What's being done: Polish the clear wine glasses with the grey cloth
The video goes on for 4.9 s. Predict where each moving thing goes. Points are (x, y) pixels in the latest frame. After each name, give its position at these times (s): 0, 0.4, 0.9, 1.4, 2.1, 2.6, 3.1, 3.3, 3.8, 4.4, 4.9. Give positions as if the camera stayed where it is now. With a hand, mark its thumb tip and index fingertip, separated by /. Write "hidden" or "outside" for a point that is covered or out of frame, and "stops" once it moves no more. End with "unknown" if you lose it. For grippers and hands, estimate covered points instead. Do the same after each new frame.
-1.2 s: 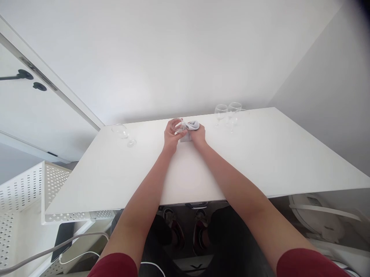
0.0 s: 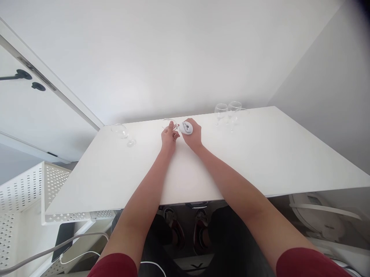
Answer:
grey cloth: (186, 128) (185, 130) (176, 143) (188, 141) (202, 139) (199, 134) (131, 143) (116, 136) (174, 129) (184, 132) (179, 132)
clear wine glass: (171, 126) (165, 125) (172, 126) (195, 124) (223, 122) stops
clear wine glass: (122, 134) (122, 134) (122, 134) (122, 134) (122, 134) (122, 134) (122, 134) (121, 131) (170, 117) (165, 122) (166, 123)
left hand: (172, 120)/(176, 125) (169, 121)/(164, 119) (179, 126)/(171, 118) (182, 125)/(177, 118) (183, 125)/(179, 137) (189, 130)/(177, 139) (155, 126)/(162, 134) (154, 126)/(161, 134) (160, 121)/(173, 120) (164, 120)/(164, 116) (168, 121)/(167, 117)
right hand: (180, 127)/(185, 128) (185, 130)/(184, 130) (179, 145)/(175, 142) unknown

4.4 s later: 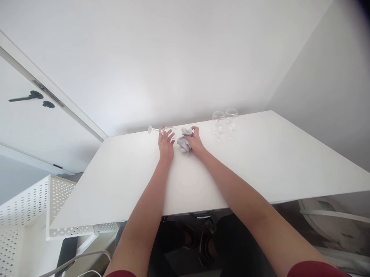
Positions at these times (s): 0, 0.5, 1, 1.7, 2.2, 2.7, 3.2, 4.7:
grey cloth: (184, 141) (179, 141) (174, 137) (173, 139) (176, 134) (179, 137) (180, 139) (193, 129)
clear wine glass: (165, 132) (167, 133) (166, 132) (166, 130) (166, 127) (169, 128) (168, 130) (184, 128)
left hand: (164, 130)/(165, 126) (168, 131)/(167, 127) (167, 131)/(168, 126) (166, 131)/(172, 130) (169, 131)/(175, 127) (171, 132)/(171, 128) (172, 132)/(172, 129) (184, 137)/(182, 132)
right hand: (186, 135)/(187, 130) (178, 136)/(179, 131) (172, 142)/(170, 129) (171, 144)/(166, 131) (175, 140)/(172, 126) (180, 133)/(177, 135) (180, 133)/(178, 136) (201, 122)/(197, 125)

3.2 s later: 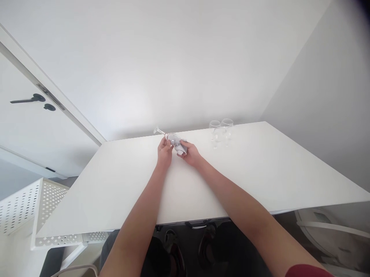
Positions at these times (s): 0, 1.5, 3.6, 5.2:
grey cloth: (178, 145) (191, 136) (185, 149) (182, 139)
clear wine glass: (167, 137) (182, 135) (155, 142) (178, 138)
left hand: (171, 139)/(171, 135) (183, 144)/(180, 138) (167, 139)/(161, 140) (183, 144)/(183, 145)
right hand: (179, 140)/(177, 143) (199, 130)/(195, 133) (188, 143)/(190, 144) (185, 137)/(186, 135)

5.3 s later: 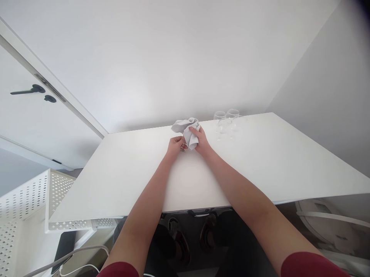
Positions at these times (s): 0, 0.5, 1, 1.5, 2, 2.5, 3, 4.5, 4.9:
grey cloth: (188, 131) (191, 130) (188, 131) (194, 131) (192, 130) (186, 131) (189, 128) (179, 141) (177, 144)
clear wine glass: (184, 131) (188, 132) (187, 133) (191, 133) (189, 132) (186, 132) (186, 131) (172, 132) (173, 132)
left hand: (187, 135)/(187, 142) (188, 138)/(185, 146) (185, 134)/(182, 144) (189, 136)/(188, 145) (188, 133)/(185, 145) (186, 138)/(185, 146) (187, 134)/(185, 145) (166, 127)/(175, 130) (165, 127)/(176, 130)
right hand: (191, 126)/(192, 125) (190, 127)/(192, 126) (184, 131)/(189, 126) (198, 122)/(193, 128) (189, 129)/(194, 125) (185, 136)/(182, 132) (190, 125)/(190, 128) (175, 139)/(177, 140) (173, 143)/(171, 141)

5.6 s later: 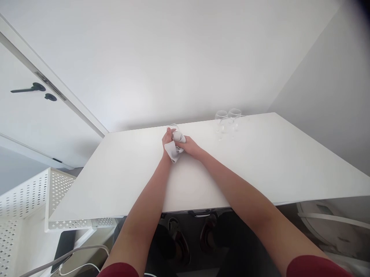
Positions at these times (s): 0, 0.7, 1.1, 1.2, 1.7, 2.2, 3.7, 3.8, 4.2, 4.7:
grey cloth: (175, 147) (178, 145) (184, 139) (182, 139) (186, 139) (181, 140) (193, 142) (193, 142) (180, 141) (184, 148)
clear wine glass: (175, 132) (171, 132) (166, 133) (165, 133) (173, 134) (165, 132) (209, 125) stops
left hand: (168, 127)/(176, 130) (174, 128)/(176, 130) (173, 130)/(165, 127) (174, 131)/(165, 127) (183, 137)/(173, 128) (171, 128)/(165, 126) (179, 129)/(182, 132) (177, 129)/(182, 134) (179, 129)/(178, 142) (180, 132)/(177, 142)
right hand: (172, 142)/(173, 141) (175, 138)/(177, 142) (186, 129)/(186, 133) (183, 130)/(182, 134) (183, 136)/(187, 134) (184, 140)/(183, 141) (192, 145)/(193, 142) (194, 145)/(196, 141) (184, 145)/(184, 143) (180, 148)/(185, 148)

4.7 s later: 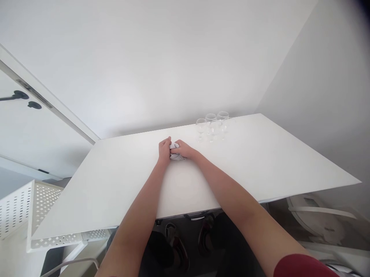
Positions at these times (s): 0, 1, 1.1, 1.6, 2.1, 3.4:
grey cloth: (176, 152) (175, 150) (177, 144) (173, 144) (175, 146) (178, 149)
left hand: (171, 136)/(168, 147) (171, 135)/(169, 145) (173, 135)/(174, 141) (169, 135)/(170, 141) (173, 138)/(172, 145) (177, 141)/(175, 146)
right hand: (172, 152)/(176, 152) (170, 146)/(175, 148) (175, 137)/(178, 140) (175, 135)/(174, 136) (218, 104)/(221, 106) (211, 127)/(209, 125)

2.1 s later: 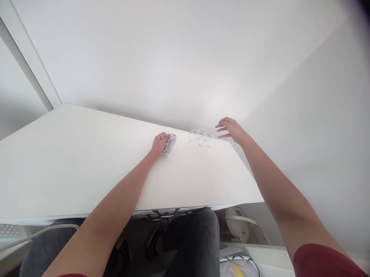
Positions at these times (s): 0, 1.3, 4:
grey cloth: (169, 143) (171, 147) (169, 173)
clear wine glass: (209, 138) (207, 139) (149, 129)
left hand: (170, 135)/(166, 141) (173, 139)/(169, 143) (177, 174)/(180, 173)
right hand: (218, 123)/(219, 125) (206, 139)/(204, 136) (137, 132)/(142, 129)

